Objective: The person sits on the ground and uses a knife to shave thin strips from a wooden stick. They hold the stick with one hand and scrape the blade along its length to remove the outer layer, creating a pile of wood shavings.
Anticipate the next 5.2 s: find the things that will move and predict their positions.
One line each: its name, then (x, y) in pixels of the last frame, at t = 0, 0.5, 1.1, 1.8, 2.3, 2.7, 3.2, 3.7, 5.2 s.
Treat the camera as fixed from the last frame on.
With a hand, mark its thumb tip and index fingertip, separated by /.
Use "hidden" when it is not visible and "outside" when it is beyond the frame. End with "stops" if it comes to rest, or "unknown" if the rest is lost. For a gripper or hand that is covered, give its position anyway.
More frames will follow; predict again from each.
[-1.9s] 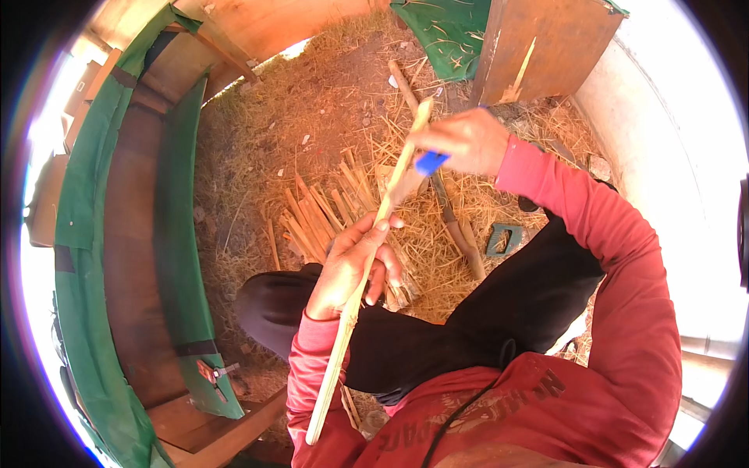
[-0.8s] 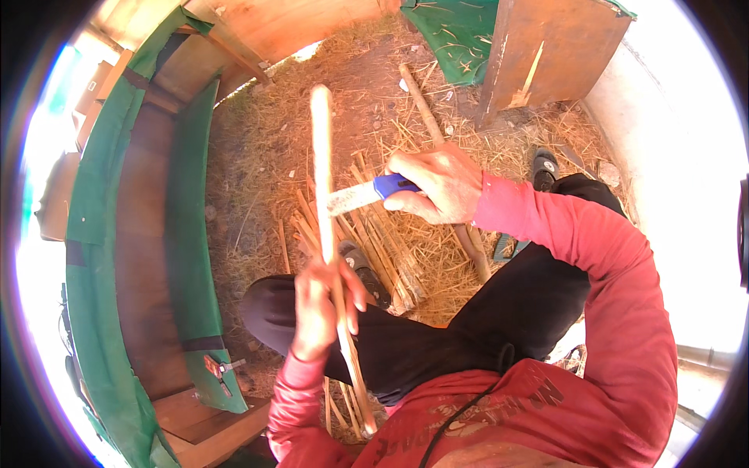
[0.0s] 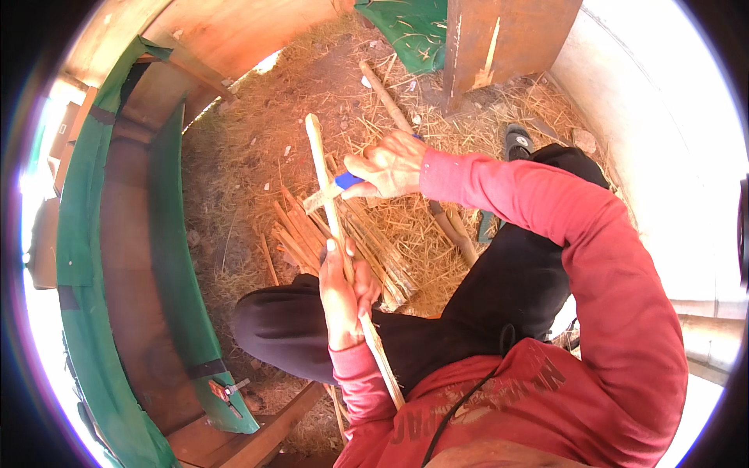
long pale wooden stick: (348, 264) (354, 294) (353, 288) (366, 298) (382, 298) (361, 271) (360, 301) (310, 160) (317, 154)
blue-handled utility knife: (345, 183) (359, 187) (370, 234) (366, 212) (390, 217) (390, 213) (412, 167) (396, 223) hidden
long dark-bladed machete: (439, 213) (439, 213) (439, 213) (439, 213) (439, 213) (439, 213) (439, 213) (439, 213) (391, 210)
left hand: (327, 243)/(353, 248) (339, 256)/(361, 265) (341, 247)/(359, 251) (360, 246)/(373, 255) (381, 250)/(393, 259) (359, 228)/(377, 236) (357, 241)/(374, 225) (283, 146)/(265, 132) (316, 149)/(310, 145)
right hand: (354, 198)/(366, 167) (372, 196)/(381, 165) (359, 222)/(384, 240) (374, 222)/(388, 194) (398, 228)/(403, 217) (387, 218)/(413, 231) (407, 175)/(399, 160) (382, 230)/(389, 230) (409, 254)/(419, 257)

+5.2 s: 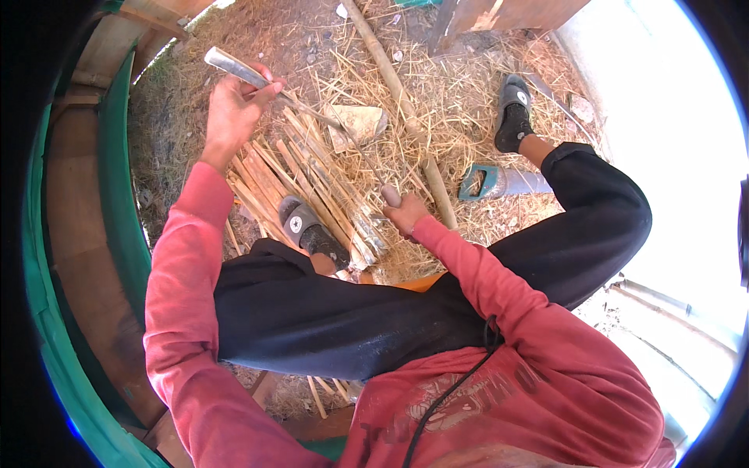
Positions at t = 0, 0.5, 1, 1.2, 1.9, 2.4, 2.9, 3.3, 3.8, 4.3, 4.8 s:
long pale wooden stick: (279, 94) (273, 105) (274, 100) (272, 105) (280, 119) (283, 96) (329, 86) (264, 121) (276, 118) (278, 117) (272, 119)
long dark-bladed machete: (370, 164) (377, 152) (356, 106) (374, 153) (377, 162) (387, 140) (383, 165) (378, 150) (373, 116) (388, 163) (368, 100)
left hand: (277, 87)/(270, 82) (269, 105)/(263, 99) (264, 97)/(256, 91) (265, 100)/(257, 95) (277, 116)/(271, 109) (279, 94)/(275, 86) (333, 73)/(332, 62) (216, 78)/(226, 104) (222, 84)/(231, 117) (230, 62)/(243, 94) (213, 77)/(235, 101)
right hand: (385, 210)/(396, 211) (386, 179)/(388, 189) (379, 169)/(386, 174) (386, 188)/(408, 193) (390, 193)/(407, 193) (397, 168)/(412, 194) (407, 174)/(422, 200) (391, 173)/(415, 169) (402, 160)/(408, 175) (400, 198)/(414, 195) (386, 167)/(392, 183)

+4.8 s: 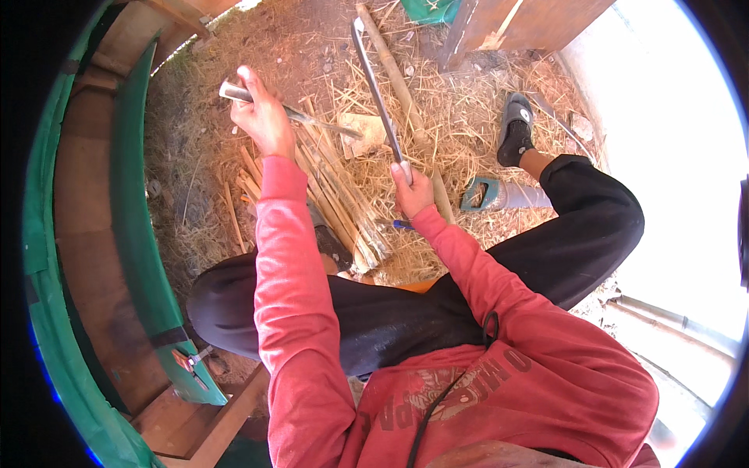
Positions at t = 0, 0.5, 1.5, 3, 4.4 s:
long dark-bladed machete: (380, 105) (377, 162) (359, 103) (362, 121) (366, 95)
left hand: (243, 69)/(260, 94) (239, 81)/(253, 108) (254, 82)/(266, 106) (251, 83)/(263, 103) (262, 84)/(267, 104)
right hand: (392, 171)/(397, 187) (396, 181)/(404, 209) (381, 174)/(391, 188) (385, 171)/(391, 188) (384, 167)/(390, 181)

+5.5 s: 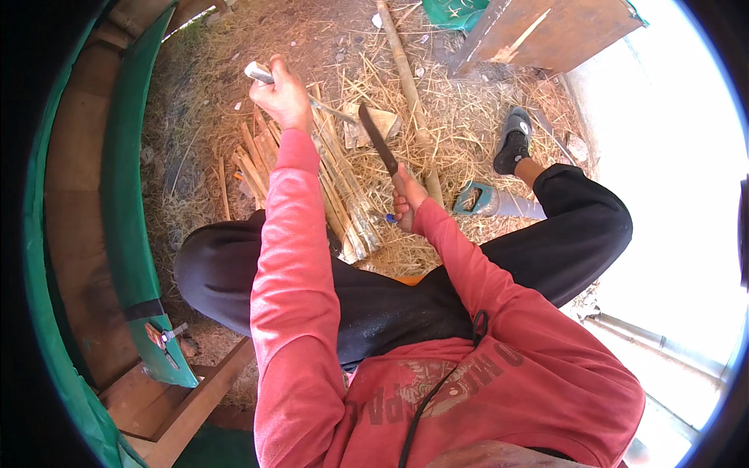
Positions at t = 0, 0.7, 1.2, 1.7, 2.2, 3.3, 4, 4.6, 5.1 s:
long pale wooden stick: (308, 99) (314, 96) (319, 93) (313, 99) (305, 104) (301, 92) (296, 99) (302, 100) (324, 82)
long dark-bladed machete: (382, 149) (382, 144) (380, 153) (388, 87) (381, 150) (365, 138) (369, 137) (369, 150) (377, 143)
left hand: (280, 58)/(288, 79) (276, 46)/(291, 71) (279, 41)/(298, 70) (269, 54)/(288, 77) (269, 51)/(278, 71) (254, 46)/(268, 64) (246, 53)/(271, 73) (247, 57)/(267, 72) (260, 40)/(301, 53)
right hand: (401, 163)/(397, 193) (395, 169)/(394, 195) (386, 186)/(398, 201) (391, 161)/(394, 179) (398, 173)/(400, 200) (382, 172)/(388, 193) (391, 167)/(396, 195) (388, 187)/(394, 204) (398, 178)/(418, 183)

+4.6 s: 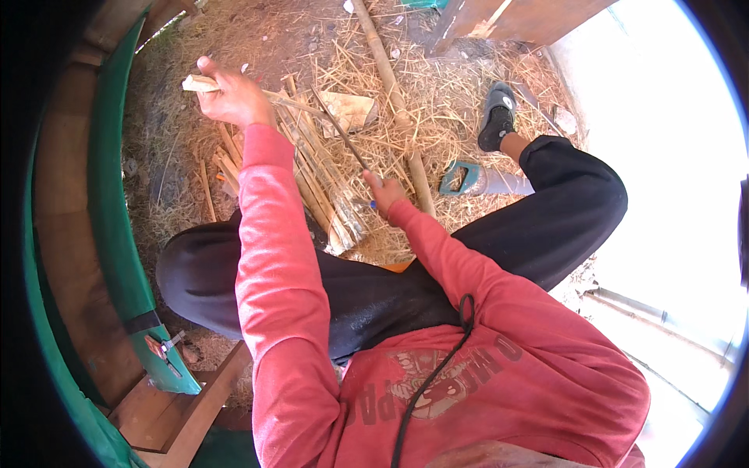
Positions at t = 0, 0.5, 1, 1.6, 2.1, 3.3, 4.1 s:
long pale wooden stick: (264, 95) (280, 74) (264, 86) (255, 96) (288, 75) (299, 79) (270, 84)
long dark-bladed machete: (345, 137) (352, 128) (349, 121) (349, 137) (369, 124) (353, 22) (361, 129)
left hand: (205, 61)/(227, 73) (210, 44)/(254, 48) (199, 57)/(223, 78) (181, 80)/(206, 96) (216, 51)/(241, 73) (258, 19)/(275, 43) (213, 62)/(236, 80)
right hand: (367, 172)/(376, 189) (376, 162)/(398, 165) (376, 133)/(382, 170) (367, 163)/(387, 175) (382, 148)/(390, 173) (374, 77)/(372, 92) (378, 166)/(393, 167)

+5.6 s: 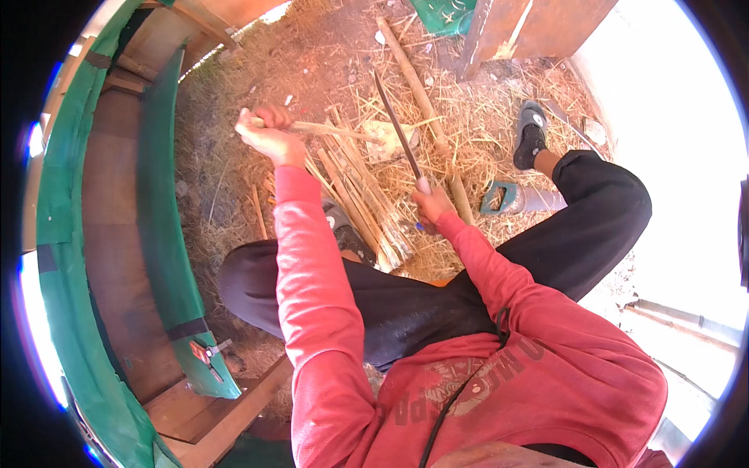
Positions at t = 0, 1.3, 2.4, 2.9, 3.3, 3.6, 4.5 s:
long pale wooden stick: (314, 129) (320, 130) (316, 135) (312, 135) (312, 142) (305, 145) (320, 158)
long dark-bladed machete: (400, 133) (378, 123) (392, 130) (393, 161) (401, 169) (383, 131) (418, 151)
left hand: (241, 110)/(265, 127) (241, 133)/(270, 136) (235, 128)/(261, 132) (235, 130)/(260, 135) (227, 140)/(253, 145) (223, 148)/(249, 152) (251, 177)/(273, 175)
right hand: (410, 195)/(413, 199) (402, 198)/(407, 200) (411, 192)/(417, 195) (410, 206)/(421, 205) (413, 214)/(419, 208) (399, 200)/(408, 195) (418, 202)/(421, 204)

